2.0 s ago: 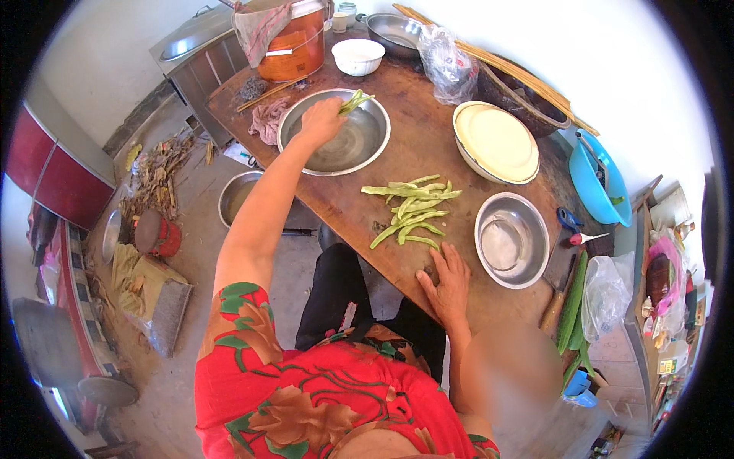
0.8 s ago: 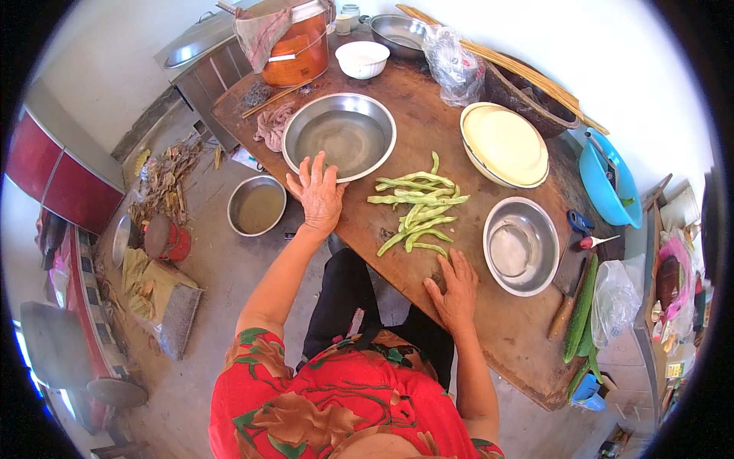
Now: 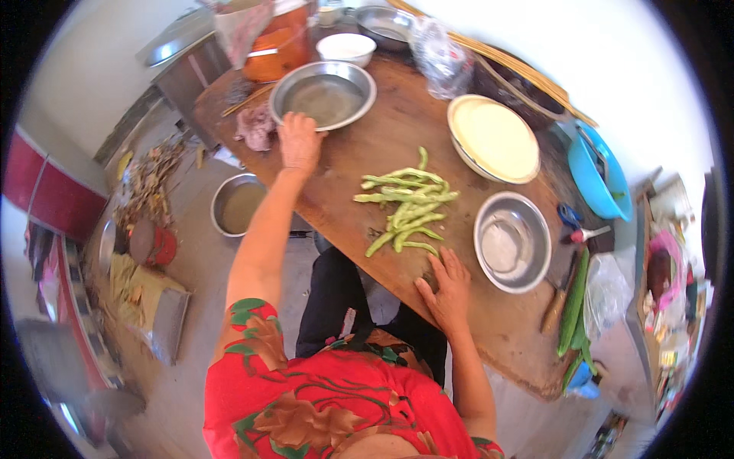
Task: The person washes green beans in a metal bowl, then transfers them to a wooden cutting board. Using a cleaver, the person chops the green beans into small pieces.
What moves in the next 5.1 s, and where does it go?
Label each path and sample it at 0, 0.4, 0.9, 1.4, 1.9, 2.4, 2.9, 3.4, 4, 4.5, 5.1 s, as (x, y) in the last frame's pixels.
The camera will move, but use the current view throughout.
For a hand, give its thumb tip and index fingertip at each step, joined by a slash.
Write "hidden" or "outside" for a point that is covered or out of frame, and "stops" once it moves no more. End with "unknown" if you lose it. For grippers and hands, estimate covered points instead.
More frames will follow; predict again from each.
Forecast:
small steel bowl: (513, 242) (513, 242) (513, 242) (513, 242) (513, 242) (513, 242) (513, 242) (513, 242) (548, 249) (567, 269) (567, 269)
cleaver with wooden handle: (561, 281) (561, 281) (561, 281) (561, 281) (562, 270) (569, 280) (579, 311) (612, 333) (598, 338) (580, 312) (530, 267)
left hand: (321, 135)/(310, 125) (346, 168)/(338, 145) (405, 243)/(404, 218) (404, 241)/(402, 218) (403, 240)/(401, 218) (403, 240)/(401, 218) (402, 240)/(401, 217) (432, 252)/(431, 225) (497, 243)/(495, 253) (459, 249)/(463, 233) (390, 212)/(384, 198)
right hand: (419, 282)/(432, 257) (415, 279)/(429, 254) (448, 288)/(458, 266) (546, 314)/(560, 303) (538, 311)/(558, 293) (549, 322)/(566, 305) (553, 355)/(575, 333) (564, 356)/(573, 343) (538, 369)/(545, 358) (524, 358)/(536, 343) (499, 319)/(510, 299)

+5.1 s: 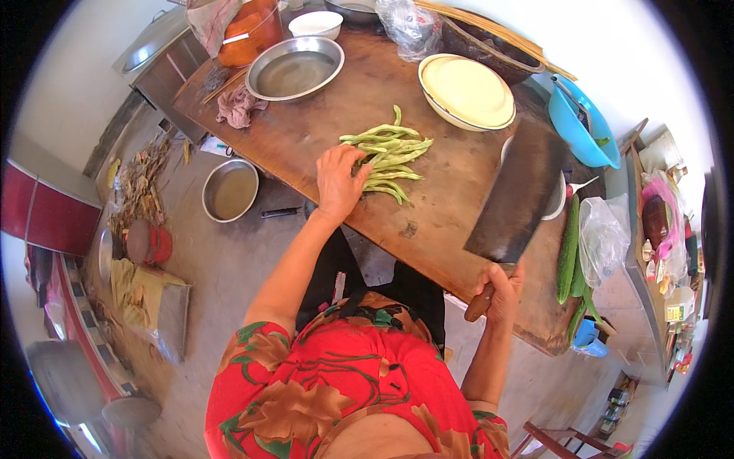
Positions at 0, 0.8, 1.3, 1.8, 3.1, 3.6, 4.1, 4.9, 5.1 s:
cleaver with wooden handle: (514, 204) (468, 223) (468, 222) (466, 220) stops
pile of green beans: (387, 157) (386, 154) (386, 154) (386, 154) (386, 154) (386, 154) (386, 154) (386, 153) (381, 142)
thick pale green bean: hidden hidden hidden (376, 139) (442, 184) (435, 182) (420, 184) (406, 187) (392, 170)
left hand: (369, 169)/(362, 156) (368, 139)/(367, 140) (376, 148)/(372, 148) (374, 131)/(371, 131) (385, 166)/(382, 168) (240, 215)/(233, 214) (283, 200)/(264, 173) (383, 192)/(391, 177) (369, 172)/(378, 160)
right hand: (491, 264)/(500, 245) (472, 263)/(478, 254) (473, 263)/(488, 257) (474, 261)/(492, 248) (476, 180)/(464, 168) (474, 190)/(466, 168) (448, 198)/(443, 182) (479, 274)/(493, 247) (474, 278)/(491, 252)

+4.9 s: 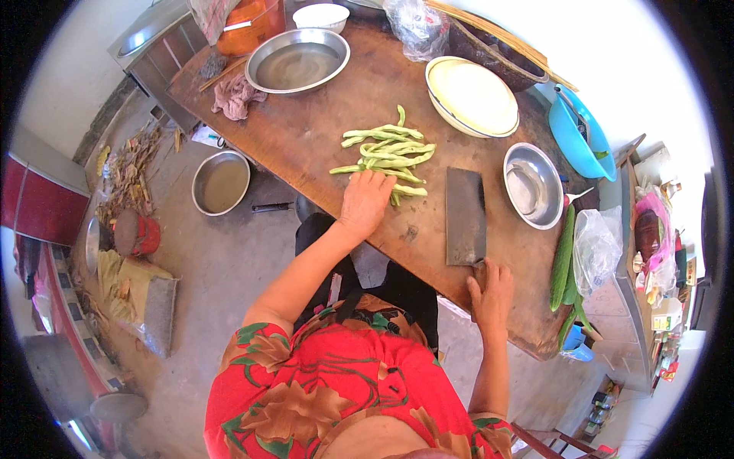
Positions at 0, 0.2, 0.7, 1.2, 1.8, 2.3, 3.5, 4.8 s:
cleaver with wooden handle: (466, 225) (466, 225) (466, 225) (466, 225) (466, 225) (466, 225) (517, 230) (479, 241)
small bunch of green beans: hidden hidden hidden hidden (401, 94) (421, 210) (430, 212) (408, 211)
thick pale green bean: (407, 189) (393, 171) hidden hidden hidden hidden hidden hidden
left hand: (383, 193)/(393, 178) (370, 172)/(380, 160) (375, 122)/(380, 114) (374, 128)/(381, 123) (376, 106)/(379, 98) (403, 217)/(418, 197) (426, 229)/(431, 215) (340, 131)/(337, 132)
right hand: (475, 279)/(490, 254) (470, 283)/(488, 258) (469, 283)/(487, 258) (470, 282)/(486, 257) (469, 282)/(486, 257) (471, 282)/(490, 257) (504, 285)/(517, 265) (473, 291)/(481, 271)

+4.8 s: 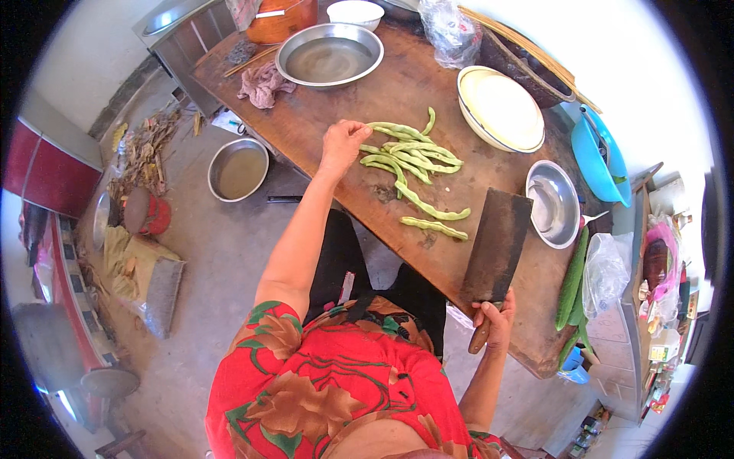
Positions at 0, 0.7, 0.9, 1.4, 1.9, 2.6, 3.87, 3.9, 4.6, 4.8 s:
cleaver with wooden handle: (497, 255) (500, 254) (500, 254) (501, 254) (499, 256) (372, 212) (466, 216) (472, 219) (492, 236) (491, 239)
left hand: (368, 130)/(364, 131) (357, 132)/(355, 135) (357, 135)/(355, 137) (357, 139)/(356, 137) (357, 150)/(353, 148) (341, 193)/(335, 194) (272, 205)/(279, 213) (272, 205)/(279, 212) (351, 172)/(344, 168) (352, 158)/(345, 154)
right hand: (484, 304)/(493, 284) (486, 302)/(495, 284) (486, 302)/(495, 284) (487, 302)/(496, 283) (483, 304)/(493, 284) (416, 256)/(399, 216) (466, 277)/(494, 237) (469, 279)/(497, 239) (487, 285)/(502, 252) (488, 288)/(503, 253)

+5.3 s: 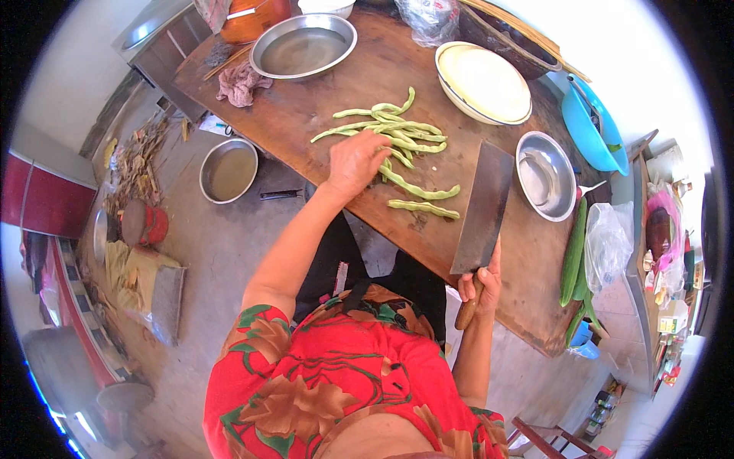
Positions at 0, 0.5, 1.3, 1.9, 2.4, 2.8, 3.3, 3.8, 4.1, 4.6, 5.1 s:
cleaver with wooden handle: (482, 218) (480, 220) (479, 214) (480, 214) (433, 207) (388, 213) (378, 213) (427, 209) (438, 219) (479, 224) (480, 234)
long green bean: hidden hidden (342, 160) (308, 221) (323, 253) (328, 257) (331, 257) (328, 255) (330, 260) (336, 232) hidden
left hand: (385, 152)/(384, 146) (402, 161)/(406, 154) (348, 125)/(339, 117) (316, 145)/(303, 137) (357, 199)/(347, 196) (356, 203)/(346, 199) (354, 203)/(345, 195) (350, 199)/(343, 192) (365, 201)/(364, 190) (347, 175)/(355, 184) (313, 116)/(320, 125)
right hand: (482, 270)/(496, 231) (481, 269)/(493, 231) (480, 269)/(494, 230) (482, 267)/(498, 231) (453, 269)/(469, 218) (435, 265)/(416, 220) (429, 266)/(404, 221) (441, 264)/(460, 214) (457, 271)/(463, 224) (486, 278)/(499, 234) (489, 284)/(499, 244)

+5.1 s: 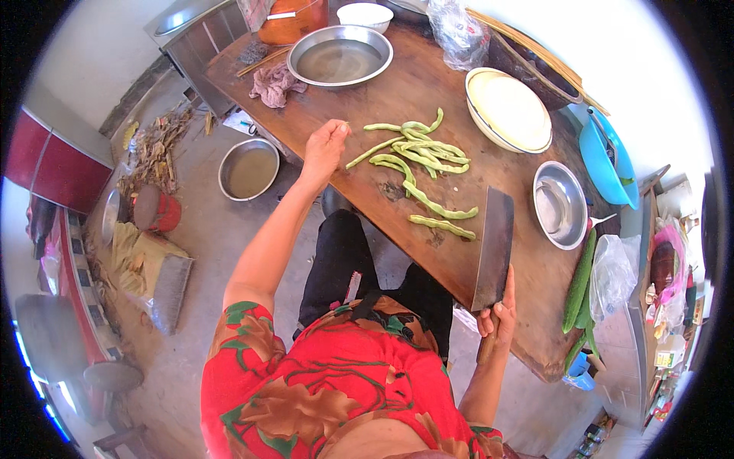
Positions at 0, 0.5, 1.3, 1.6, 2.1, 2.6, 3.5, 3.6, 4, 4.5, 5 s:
small bunch of green beans: (442, 218) (442, 218) (442, 218) (442, 218) (442, 218) (436, 187) (440, 216) (441, 217) (439, 218) (430, 219) (422, 219)
left hand: (345, 126)/(350, 135) (359, 100)/(362, 107) (312, 120)/(316, 100) (298, 124)/(299, 100) (414, 196)/(419, 176) (438, 209)/(450, 188) (456, 246)/(464, 230) (458, 246)/(466, 230) stops
right hand: (498, 305)/(510, 267) (498, 304)/(509, 264) (502, 306)/(511, 267) (504, 303)/(513, 266) (503, 307)/(513, 266) (504, 308)/(515, 267) (501, 304)/(516, 269) (502, 306)/(526, 271) (506, 321)/(527, 276) (488, 324)/(495, 281) (490, 334)/(494, 289)

